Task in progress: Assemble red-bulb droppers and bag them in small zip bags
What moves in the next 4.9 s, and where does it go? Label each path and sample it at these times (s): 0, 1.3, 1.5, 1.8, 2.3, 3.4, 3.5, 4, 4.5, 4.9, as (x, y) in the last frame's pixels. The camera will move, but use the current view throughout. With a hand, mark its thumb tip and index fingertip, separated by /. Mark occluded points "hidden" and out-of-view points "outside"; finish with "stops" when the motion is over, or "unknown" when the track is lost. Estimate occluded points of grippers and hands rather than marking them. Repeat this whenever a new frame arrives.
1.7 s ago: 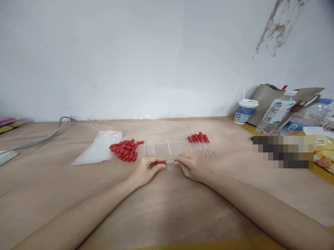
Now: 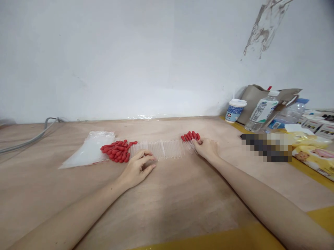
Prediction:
red rubber bulb: (133, 143) (133, 143) (133, 143) (133, 143) (134, 143) (151, 157) (152, 158) (153, 160) (155, 165) (154, 163)
clear glass dropper tube: hidden hidden (182, 149) (177, 146) (174, 150) (165, 156) (165, 157) (163, 160) stops
left hand: (153, 165)/(157, 161) (154, 163)/(151, 166) (152, 159)/(153, 160) (136, 135)/(133, 142) (136, 143)/(138, 143) (154, 159)/(153, 152) (155, 160)/(155, 155) (156, 162)/(157, 161) (157, 167)/(160, 167) (157, 165)/(158, 161)
right hand: (194, 140)/(198, 149) (185, 147)/(187, 149) (185, 146)/(187, 148) (180, 148)/(182, 150) (179, 151)/(179, 152) (173, 157)/(169, 158) (172, 158)/(168, 158) (169, 163)/(167, 165) (170, 163)/(169, 167) (171, 162)/(170, 163)

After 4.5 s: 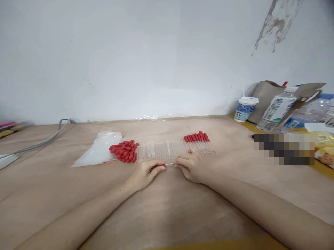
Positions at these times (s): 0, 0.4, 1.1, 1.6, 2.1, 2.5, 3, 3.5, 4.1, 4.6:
red rubber bulb: (161, 165) (160, 163) (160, 167) (160, 167) (160, 167) (194, 130) (201, 135) hidden hidden hidden
clear glass dropper tube: (171, 164) (171, 162) (170, 165) (170, 165) (169, 166) (200, 136) (204, 142) hidden hidden hidden
left hand: (164, 167)/(167, 167) (163, 166)/(164, 161) (164, 169)/(165, 166) (164, 169)/(167, 166) (163, 168)/(166, 164) (158, 165)/(160, 153) (159, 165)/(162, 157) (159, 166)/(162, 159) (151, 156)/(149, 159) (125, 145)/(120, 147)
right hand: (177, 164)/(175, 167) (178, 162)/(176, 163) (175, 165)/(173, 168) (172, 165)/(174, 169) (172, 166)/(173, 172) (197, 136)/(201, 143) (198, 140)/(203, 145) (189, 149)/(192, 152) (186, 149)/(182, 150) (186, 153)/(179, 152)

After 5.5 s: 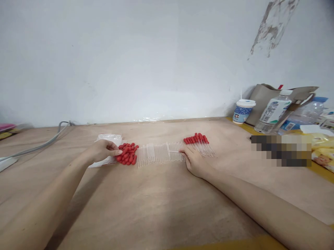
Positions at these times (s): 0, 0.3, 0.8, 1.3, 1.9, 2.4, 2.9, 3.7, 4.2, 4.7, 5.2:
red rubber bulb: (116, 149) (122, 148) (139, 155) (159, 162) (161, 165) (161, 167) (159, 166) (160, 169) (161, 165) (190, 132) (197, 138)
clear glass dropper tube: (176, 151) (176, 151) (176, 152) (171, 160) (171, 165) (172, 165) (171, 165) (170, 168) (171, 165) (195, 141) (201, 145)
left hand: (122, 152)/(118, 153) (130, 152)/(125, 152) unknown
right hand: (185, 154)/(179, 154) (184, 155)/(179, 155) (182, 154)/(179, 154) (178, 161)/(174, 162) (176, 165)/(173, 168) (177, 166)/(176, 168) (178, 166)/(176, 168) (173, 168)/(174, 171) (176, 166)/(177, 168) (195, 141)/(197, 146) (197, 142)/(200, 150)

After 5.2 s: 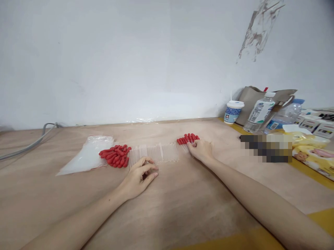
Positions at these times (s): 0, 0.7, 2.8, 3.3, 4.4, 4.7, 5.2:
red rubber bulb: hidden hidden hidden (141, 149) (150, 162) (153, 168) (151, 166)
clear glass dropper tube: hidden (177, 150) (173, 147) (174, 146) (161, 162) stops
left hand: (155, 174)/(159, 172) (156, 174)/(151, 180) (131, 143)/(124, 142) (144, 151)/(146, 146) (154, 164)/(155, 162) (155, 168)/(157, 168) (155, 168)/(157, 165)
right hand: (190, 143)/(193, 150) (179, 149)/(183, 152) (179, 150)/(174, 150) (178, 150)/(174, 149) (167, 165)/(163, 165) (167, 166)/(163, 168) (171, 165)/(166, 164)

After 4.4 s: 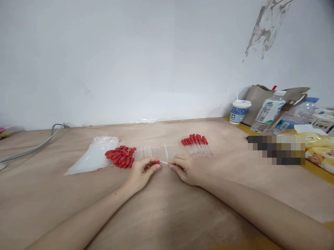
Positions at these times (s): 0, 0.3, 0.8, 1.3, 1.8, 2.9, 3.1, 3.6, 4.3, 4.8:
red rubber bulb: (156, 162) (158, 168) (156, 166) (157, 170) (157, 172) (194, 139) hidden hidden hidden hidden
clear glass dropper tube: (166, 163) (168, 167) (169, 165) (168, 169) (167, 170) (198, 147) hidden hidden hidden hidden
left hand: (159, 165)/(160, 163) (160, 169)/(163, 169) (160, 169)/(162, 166) (162, 173)/(164, 172) (162, 174)/(164, 172) (157, 171)/(159, 163) (157, 171)/(160, 164) (157, 170)/(159, 165) (155, 168)/(154, 168) (139, 152)/(139, 152)
right hand: (172, 166)/(168, 166) (173, 167)/(168, 169) (176, 166)/(172, 165) (174, 169)/(171, 171) (170, 169)/(170, 174) (192, 145)/(195, 152) (190, 145)/(195, 153) (185, 147)/(189, 152) (186, 153)/(187, 155) (184, 151)/(185, 154)

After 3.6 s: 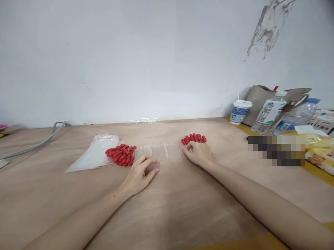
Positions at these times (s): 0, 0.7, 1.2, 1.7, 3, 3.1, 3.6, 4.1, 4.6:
red rubber bulb: hidden hidden hidden (117, 148) (154, 164) (154, 164) (155, 165) (156, 168) (154, 168)
clear glass dropper tube: hidden (183, 151) (179, 148) (175, 148) (170, 159) (170, 161) (166, 165) stops
left hand: (156, 169)/(159, 164) (155, 166)/(154, 166) (140, 151)/(139, 151) (127, 145)/(121, 149) (157, 166)/(158, 167) (157, 165)/(157, 166) (158, 166)/(160, 167) (160, 170)/(161, 172) (160, 170)/(161, 170)
right hand: (185, 146)/(189, 152) (186, 152)/(187, 155) (183, 150)/(185, 153) (181, 152)/(181, 154) (177, 162)/(173, 161) (176, 163)/(172, 163) (172, 167)/(168, 169) (172, 166)/(170, 168) (175, 166)/(172, 169)

